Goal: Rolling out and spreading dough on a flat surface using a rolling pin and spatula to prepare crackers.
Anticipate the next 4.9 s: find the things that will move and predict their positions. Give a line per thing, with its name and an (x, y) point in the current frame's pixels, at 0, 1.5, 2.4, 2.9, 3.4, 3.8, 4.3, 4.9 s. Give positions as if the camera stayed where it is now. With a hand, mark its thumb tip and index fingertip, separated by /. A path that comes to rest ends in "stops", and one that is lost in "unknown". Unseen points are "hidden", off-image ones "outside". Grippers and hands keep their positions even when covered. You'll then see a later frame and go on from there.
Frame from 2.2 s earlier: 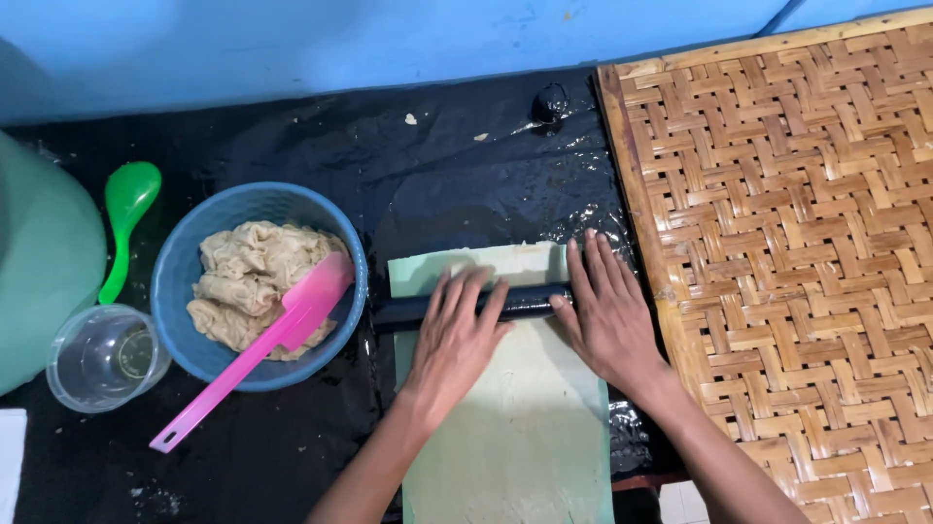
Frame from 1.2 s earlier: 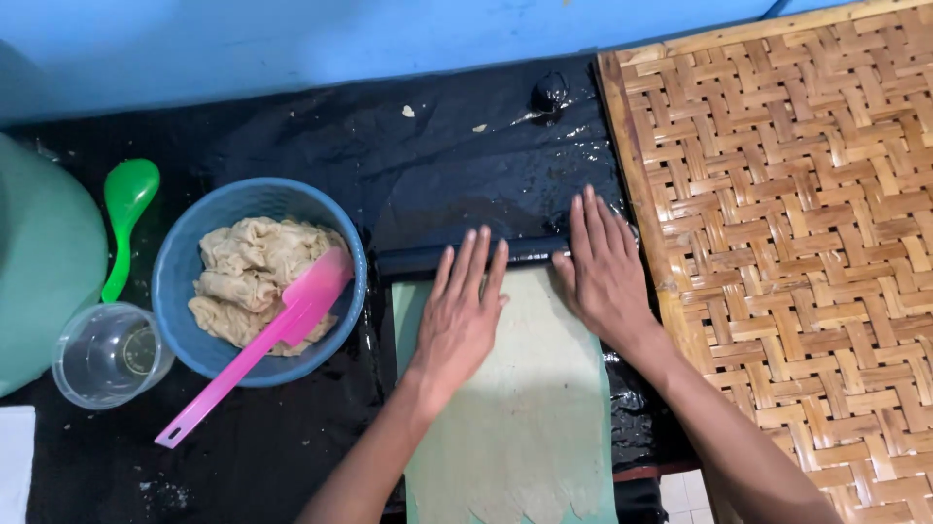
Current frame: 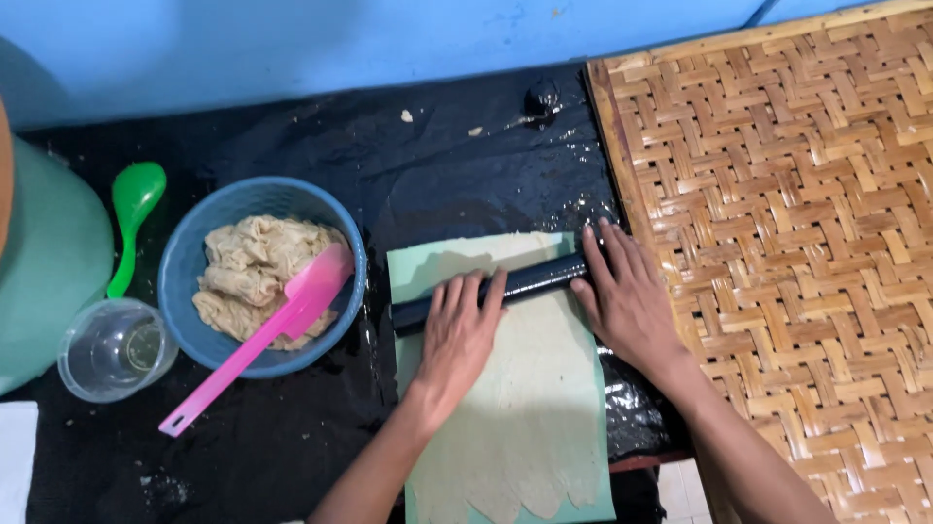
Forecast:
black rolling pin: (503, 287) (497, 271) (515, 377) (503, 281) (502, 353) (499, 355) (497, 335) (485, 295)
left hand: (507, 311)/(497, 269) (511, 236)/(474, 185) (510, 411)/(499, 367) (503, 233)/(466, 183) (512, 374)/(483, 320) (521, 368)/(492, 314) (525, 315)/(491, 257) (514, 228)/(468, 175)
right hand: (574, 282)/(591, 229) (559, 225)/(573, 182) (587, 405)/(594, 368) (555, 219)/(575, 175) (570, 371)/(594, 314) (572, 376)/(586, 322) (563, 321)/(585, 264) (551, 228)/(568, 182)

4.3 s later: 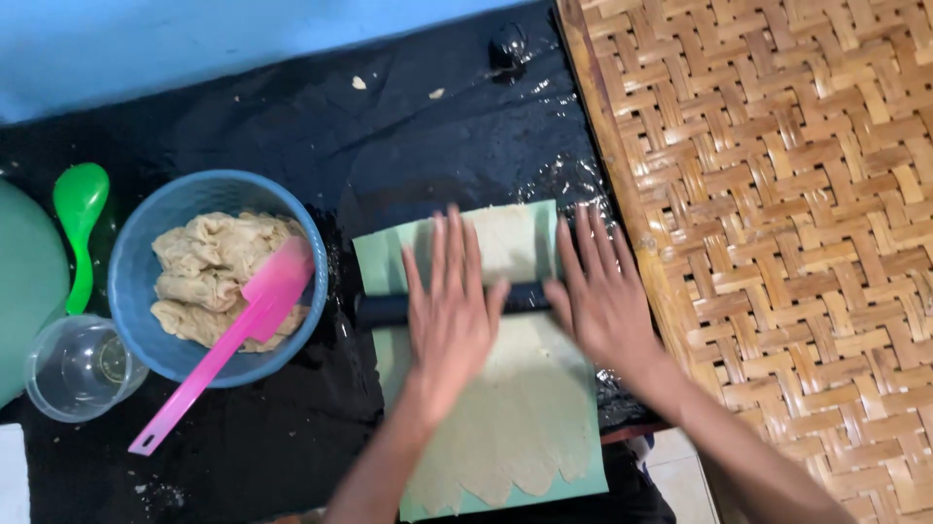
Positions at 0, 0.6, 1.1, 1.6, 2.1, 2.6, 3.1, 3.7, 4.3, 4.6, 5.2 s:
black rolling pin: (478, 301) (464, 261) (484, 326) (415, 319) (356, 336) stops
pink spatula: (232, 341) (232, 341) (232, 341) (232, 341) (232, 341) (223, 360) (218, 370) (226, 351) (238, 341) (246, 351) (413, 369)
green sheet with flattened dough: (484, 357) (484, 357) (482, 367) (504, 335) stops
small lump of dough: hidden hidden hidden hidden hidden hidden hidden hidden (231, 351) (251, 357) (358, 329)
left hand: (506, 279)/(465, 220) (489, 186)/(433, 131) (508, 342)/(484, 301) (414, 373)/(376, 345) (320, 372)/(298, 369) (222, 368)/(205, 347) (219, 359)/(235, 372) (243, 318)/(243, 324) (263, 315)/(268, 318) (258, 331)/(254, 341) (411, 376)/(408, 352)
right hand: (547, 281)/(567, 220) (529, 183)/(545, 129) (563, 237)/(568, 194) (592, 176)/(588, 165) (513, 209)/(511, 173) (330, 255)/(339, 227) (327, 278)/(335, 214) (323, 281)/(329, 216) (326, 282)/(326, 216) (349, 275)/(348, 225) (484, 462)/(459, 440)

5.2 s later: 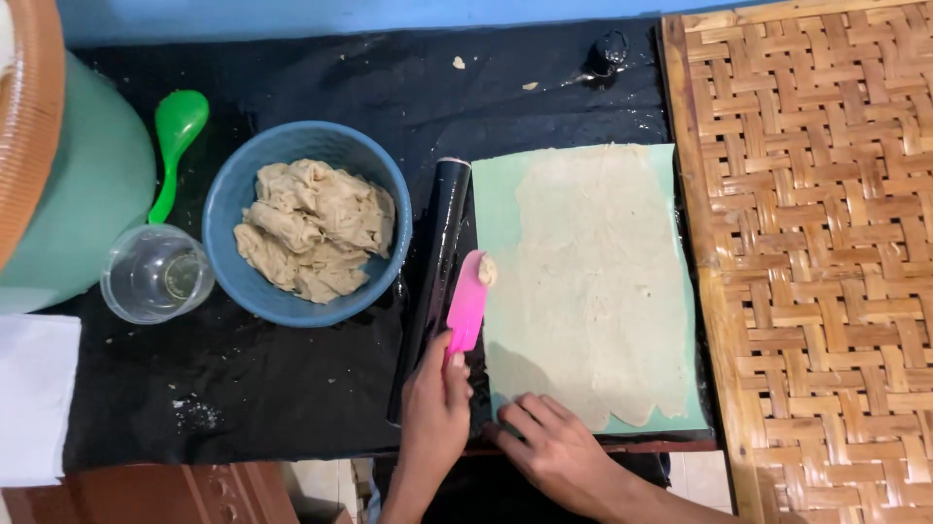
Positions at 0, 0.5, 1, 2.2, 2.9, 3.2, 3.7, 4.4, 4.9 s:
black rolling pin: (430, 291) (430, 291) (430, 291) (416, 291) (512, 317) (524, 302) (520, 277) (535, 304) (537, 331)
pink spatula: (456, 354) (455, 333) (449, 352) (302, 289) stops
small lump of dough: (487, 271) (500, 248) (494, 258) stops
left hand: (459, 357)/(457, 335) (464, 358)/(470, 286) (458, 387)/(471, 318) (426, 337)/(382, 305) (498, 346)/(474, 293) (501, 300)/(467, 249) (488, 299)/(467, 258) (494, 340)/(479, 285) (496, 359)/(477, 307)
right hand: (517, 457)/(494, 429) (525, 463)/(503, 434) (529, 465)/(504, 432) (502, 216)/(510, 191) (538, 316)/(544, 259) (536, 281)/(548, 228) (539, 195)/(561, 150) (542, 295)/(558, 236) (547, 343)/(570, 284)

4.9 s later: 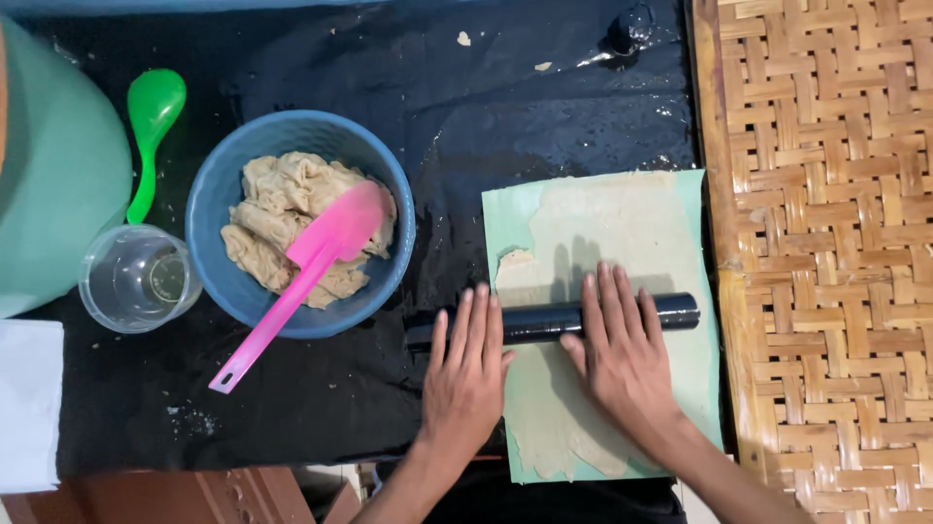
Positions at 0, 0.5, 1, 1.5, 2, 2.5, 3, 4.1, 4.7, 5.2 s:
black rolling pin: (554, 322) (556, 312) (558, 308) (558, 282) (562, 301) (568, 244) (561, 290) (574, 250) (570, 224) (564, 198)
left hand: (512, 351)/(492, 298) (526, 315)/(491, 251) (516, 317)/(486, 259) (525, 246)/(477, 181) (514, 320)/(493, 268) (521, 205)/(480, 143) (505, 317)/(487, 270) (505, 281)/(503, 230) (502, 261)/(501, 216) (512, 229)/(492, 177)
right hand: (565, 334)/(592, 274) (559, 295)/(590, 232) (561, 291)/(596, 229) (563, 216)/(587, 161) (561, 314)/(581, 256) (557, 197)/(581, 136) (558, 312)/(579, 250) (555, 217)/(556, 178) (567, 214)/(575, 160) (564, 156)/(583, 110)

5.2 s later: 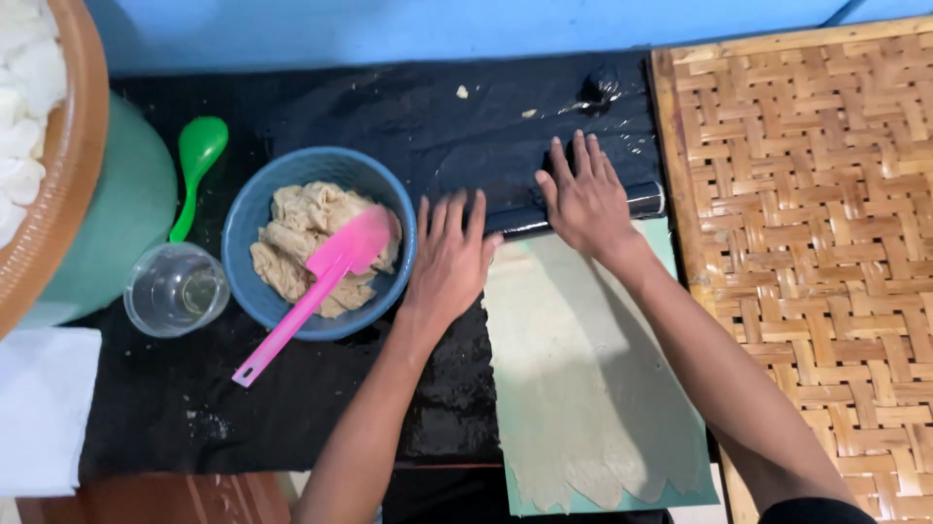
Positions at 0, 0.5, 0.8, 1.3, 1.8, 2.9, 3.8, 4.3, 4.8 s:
black rolling pin: (544, 215) (544, 207) (563, 249) (568, 233) (565, 252) (557, 213) (558, 236) (557, 247) (560, 237)
left hand: (498, 241)/(479, 195) (478, 244)/(478, 203) (485, 278)/(494, 240) (519, 229)/(495, 183) (520, 269)/(490, 216) (504, 257)/(481, 203) (489, 265)/(490, 223) (511, 283)/(484, 222) (523, 227)/(488, 178)
right hand: (542, 179)/(557, 141) (556, 191)/(563, 164) (567, 254)/(577, 217) (571, 207)/(582, 167) (567, 252)/(588, 200) (559, 202)/(580, 152) (580, 234)/(597, 205) (573, 250)/(594, 193) (573, 207)/(587, 161)

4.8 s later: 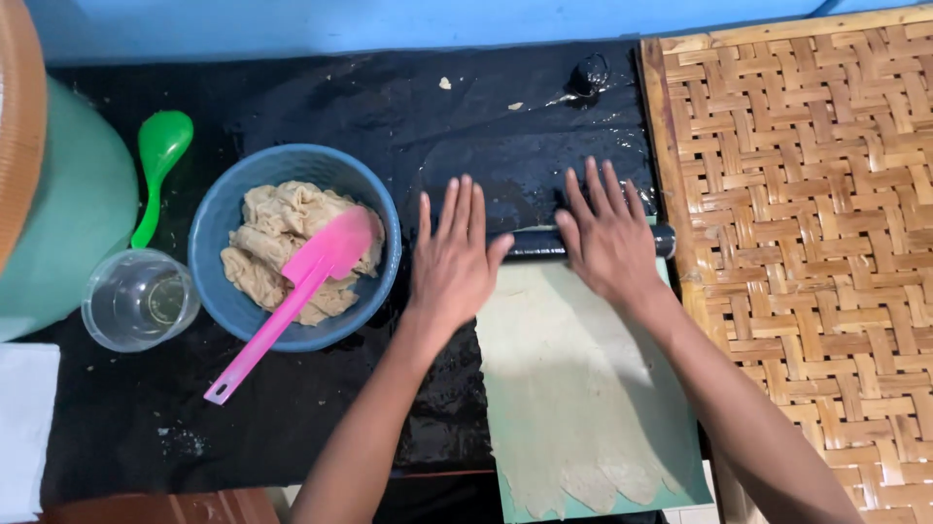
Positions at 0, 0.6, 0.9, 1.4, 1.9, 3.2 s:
black rolling pin: (547, 246) (549, 300) (550, 266) (559, 336) (551, 304) (473, 283)
green sheet with flattened dough: (588, 371) (588, 371) (588, 371) (588, 371) (588, 371) (561, 289)
left hand: (509, 237)/(472, 186) (509, 307)/(476, 261) (492, 221)/(453, 173) (510, 376)/(479, 323) (520, 299)/(481, 245) (440, 341)/(412, 302)
right hand: (560, 215)/(573, 168) (575, 303)/(585, 249) (564, 218)/(588, 161) (589, 367)/(608, 312) (582, 278)/(597, 226) (636, 144)/(633, 139)

